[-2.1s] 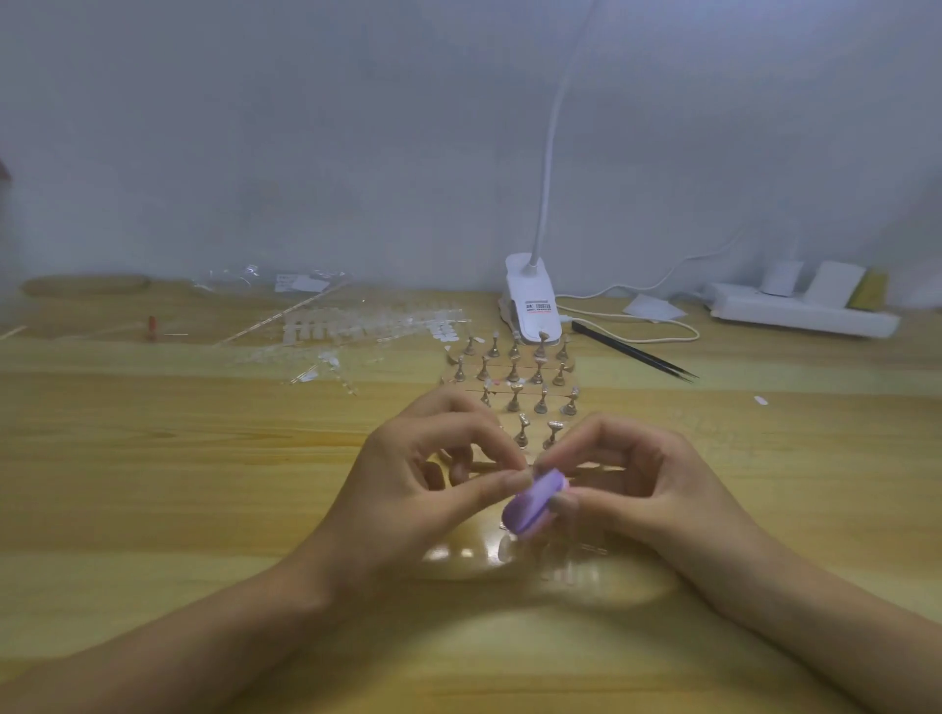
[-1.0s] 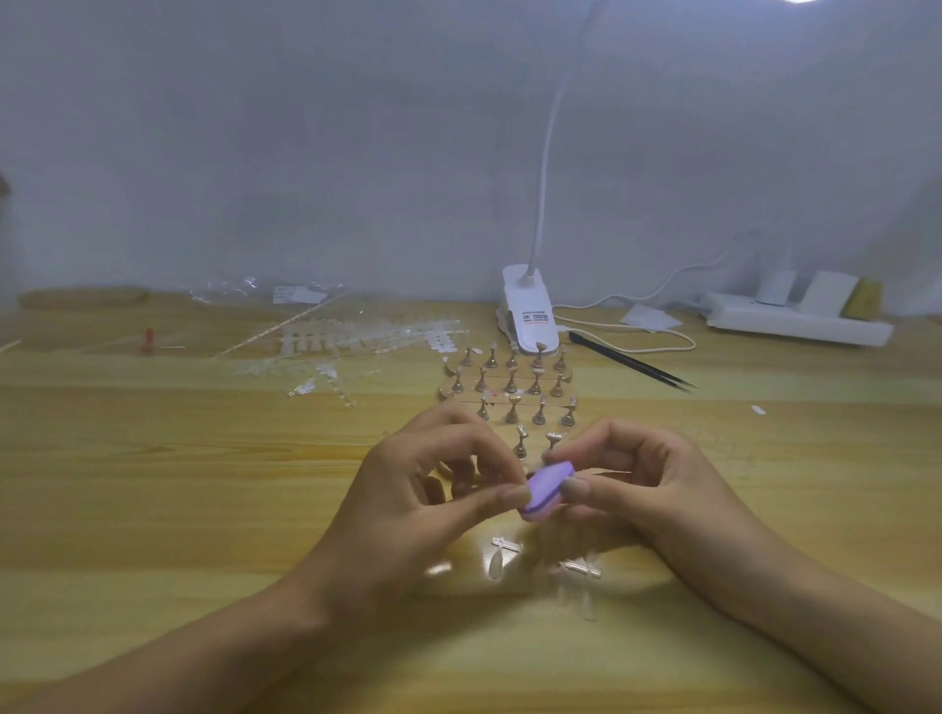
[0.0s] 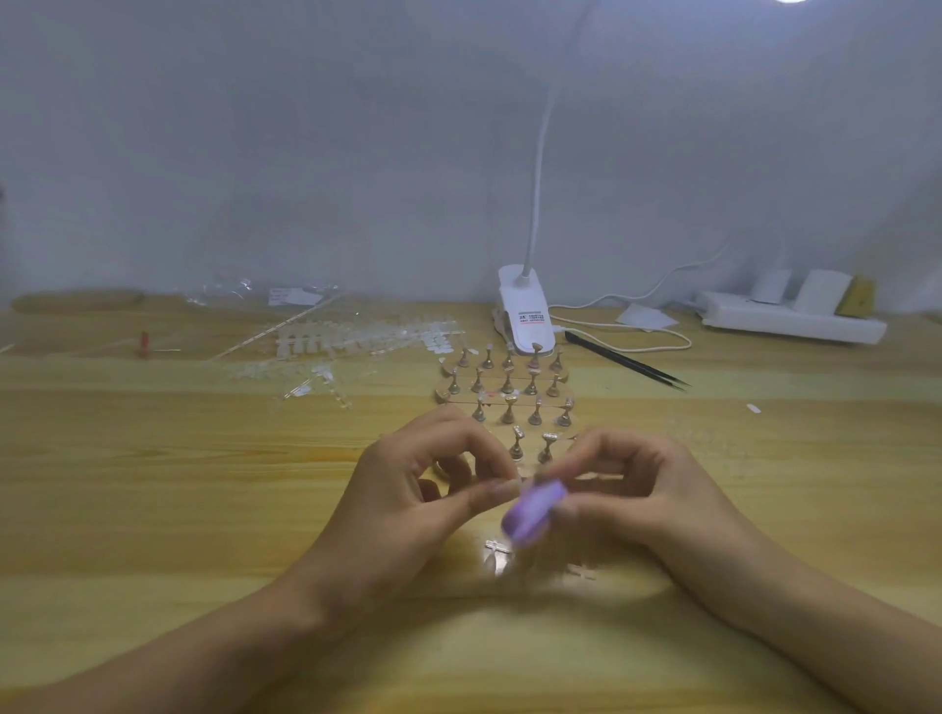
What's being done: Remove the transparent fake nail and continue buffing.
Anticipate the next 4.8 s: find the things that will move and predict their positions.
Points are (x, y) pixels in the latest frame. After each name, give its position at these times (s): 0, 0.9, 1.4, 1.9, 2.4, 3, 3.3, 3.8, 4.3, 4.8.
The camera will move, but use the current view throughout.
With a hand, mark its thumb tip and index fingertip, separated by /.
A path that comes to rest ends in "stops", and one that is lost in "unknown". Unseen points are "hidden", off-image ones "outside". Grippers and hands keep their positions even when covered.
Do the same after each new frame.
purple nail buffer block: (533, 511) (532, 511) (539, 490) (528, 516) (527, 521) (524, 527) (539, 490) (533, 510) (525, 530) (542, 484)

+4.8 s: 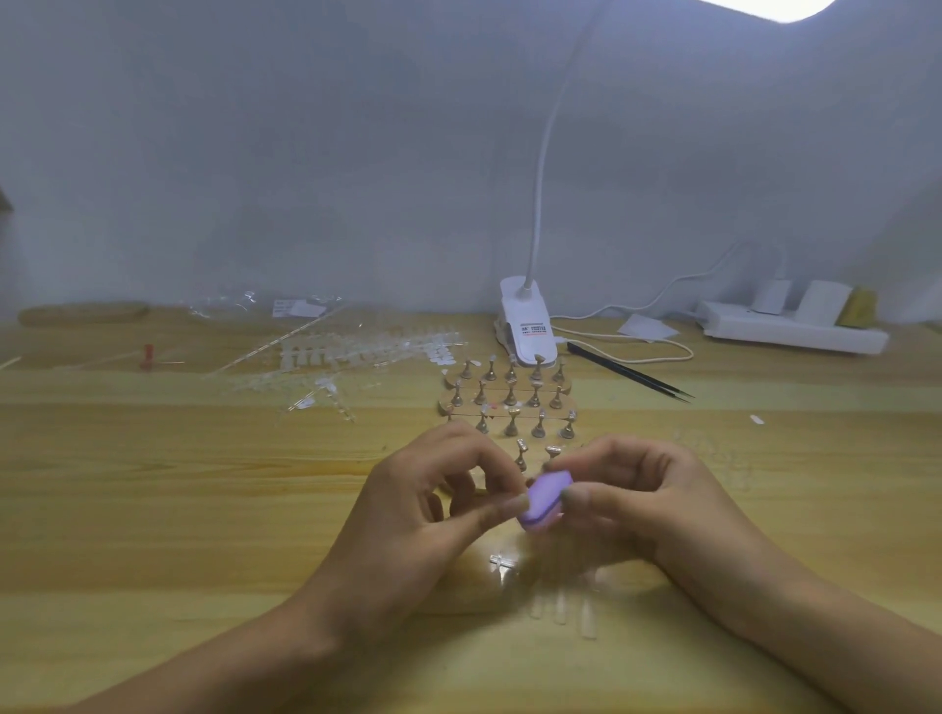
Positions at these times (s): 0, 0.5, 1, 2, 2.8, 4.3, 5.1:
purple nail buffer block: (546, 499) (527, 553) (547, 496) (546, 501) (544, 509) (537, 524) (545, 507)
right hand: (556, 516)/(540, 485) (548, 536)/(534, 506) (542, 538)/(540, 492) (557, 518)/(540, 487) (554, 520)/(543, 493) (547, 526)/(538, 502) (557, 513)/(546, 493)

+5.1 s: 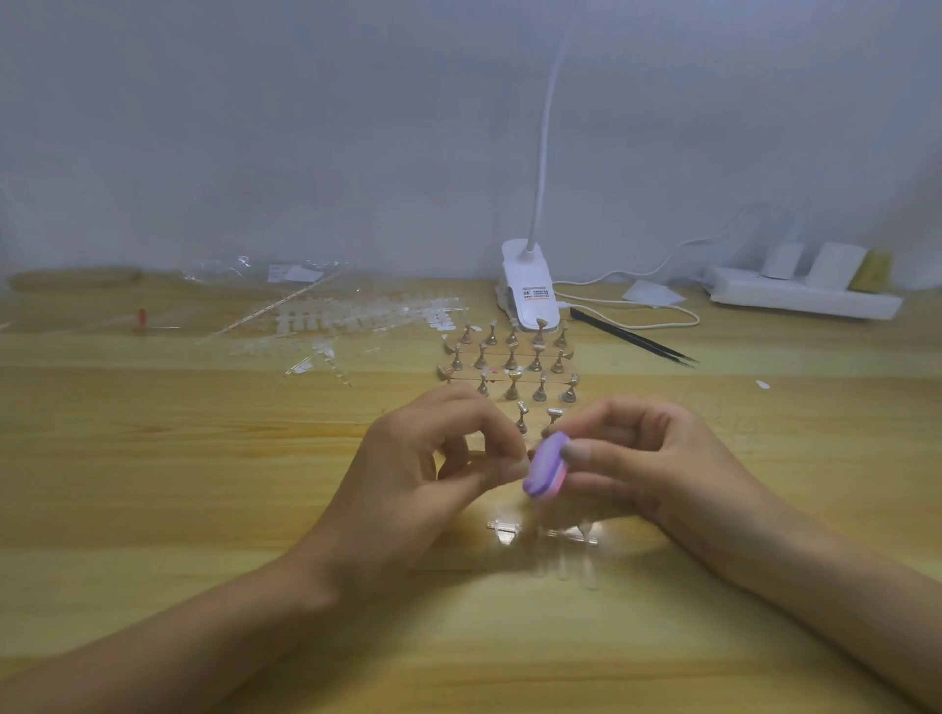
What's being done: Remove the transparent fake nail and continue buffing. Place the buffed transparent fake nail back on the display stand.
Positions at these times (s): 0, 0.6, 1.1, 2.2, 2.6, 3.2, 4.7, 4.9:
purple nail buffer block: (546, 467) (555, 459) (557, 476) (556, 447) (558, 454) (664, 422) (693, 438) (693, 438)
transparent fake nail: (528, 462) (532, 466) (542, 488) (534, 462) (530, 460) (511, 444) (501, 422) (492, 419)
left hand: (529, 473)/(522, 477) (531, 474)/(524, 478) (539, 490)/(533, 495) (532, 470)/(523, 477) (528, 467)/(521, 475) (514, 442)/(499, 454) (508, 438)/(496, 359) (506, 432)/(490, 360)
right hand: (559, 472)/(548, 453) (562, 473)/(554, 452) (553, 484)/(559, 449) (560, 474)/(560, 443) (564, 460)/(569, 436) (654, 426)/(655, 402) (500, 429)/(493, 416) (498, 425)/(489, 412)

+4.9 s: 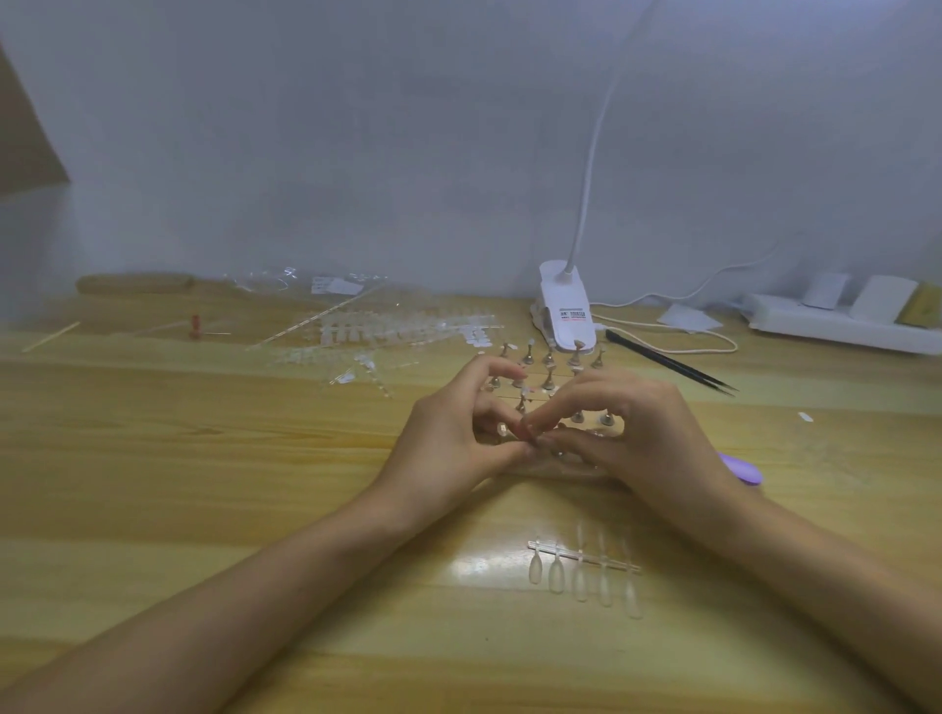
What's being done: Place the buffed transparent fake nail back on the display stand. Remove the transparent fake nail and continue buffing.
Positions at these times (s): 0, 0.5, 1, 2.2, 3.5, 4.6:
strip of clear nail tips: (584, 556) (584, 556) (584, 556) (584, 556) (570, 555) (582, 531)
left hand: (546, 452)/(532, 380) (543, 450)/(529, 376) (542, 449)/(534, 374) (538, 452)/(538, 383) (591, 597)/(551, 526) (580, 549)/(551, 503)
right hand: (538, 445)/(530, 432) (532, 447)/(535, 435) (530, 442)/(536, 427) (545, 433)/(540, 431) (574, 552)/(559, 511) (609, 492)/(636, 498)

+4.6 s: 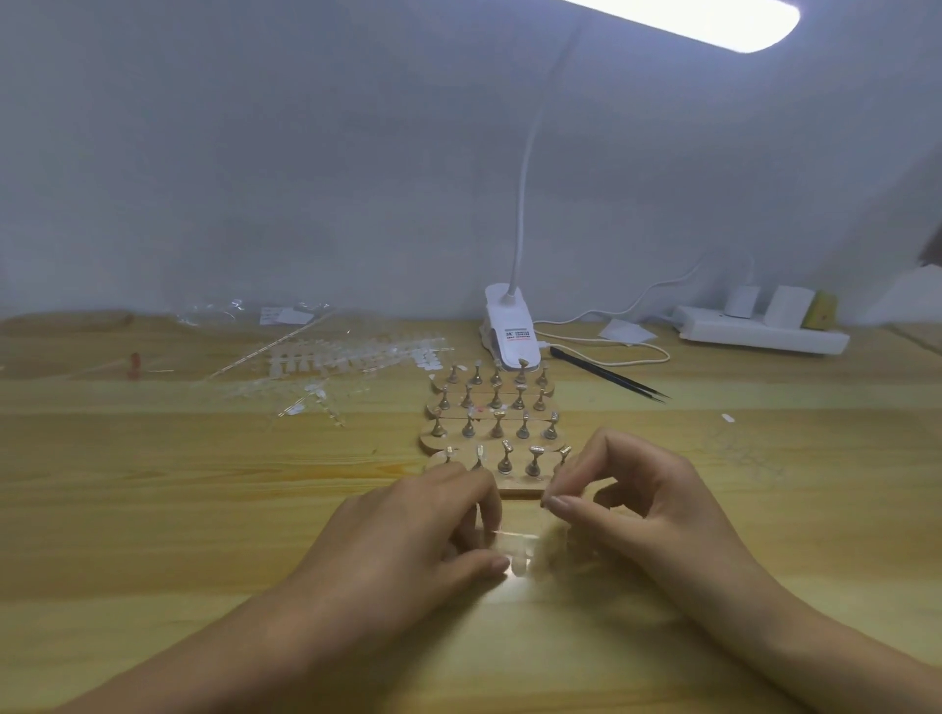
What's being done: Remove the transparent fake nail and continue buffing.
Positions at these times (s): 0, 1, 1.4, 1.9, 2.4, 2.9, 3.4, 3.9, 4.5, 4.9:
purple nail buffer block: hidden hidden hidden (631, 438) (517, 505) (516, 527) (516, 523) (531, 484) (517, 514) (526, 499)
transparent fake nail: hidden (511, 511) (483, 462) (469, 431) (501, 476) (511, 491) stops
strip of clear nail tips: (523, 542) (509, 527) (493, 530) stops
left hand: (522, 560)/(494, 518) (530, 532)/(523, 503) (495, 478)/(482, 474) (474, 433)/(460, 455) (511, 486)/(493, 492) (516, 501)/(502, 498) (516, 499)/(501, 500) stops
right hand: (546, 503)/(567, 507) (512, 514)/(523, 507) (541, 463)/(521, 426) (609, 449)/(637, 429) (513, 532)/(496, 491) (504, 531)/(523, 487) (502, 530)/(526, 494) (513, 496)/(532, 480) (502, 516)/(518, 496) (503, 515)/(525, 489)

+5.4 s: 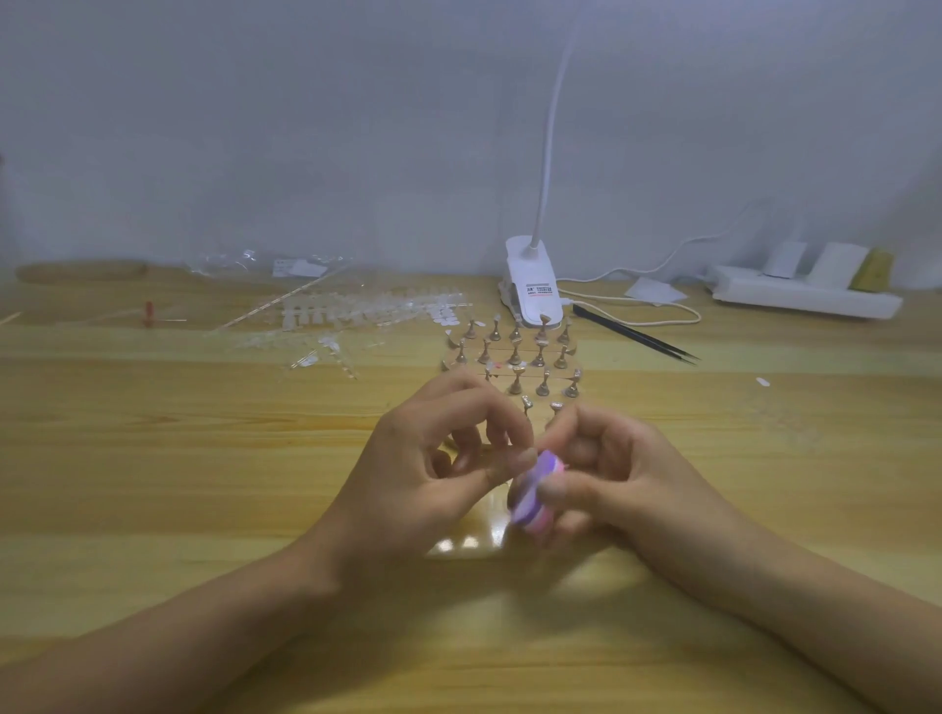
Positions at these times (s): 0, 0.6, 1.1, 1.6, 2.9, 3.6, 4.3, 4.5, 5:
purple nail buffer block: (536, 490) (536, 495) (551, 452) (531, 500) (534, 479) (540, 467) (538, 472) (535, 477) (538, 479)
right hand: (523, 474)/(541, 451) (523, 479)/(536, 453) (534, 461)/(544, 438) (521, 486)/(542, 449) (526, 481)/(517, 393) (527, 473)/(530, 360) (531, 476)/(521, 369) (525, 485)/(515, 372) (531, 481)/(529, 363)

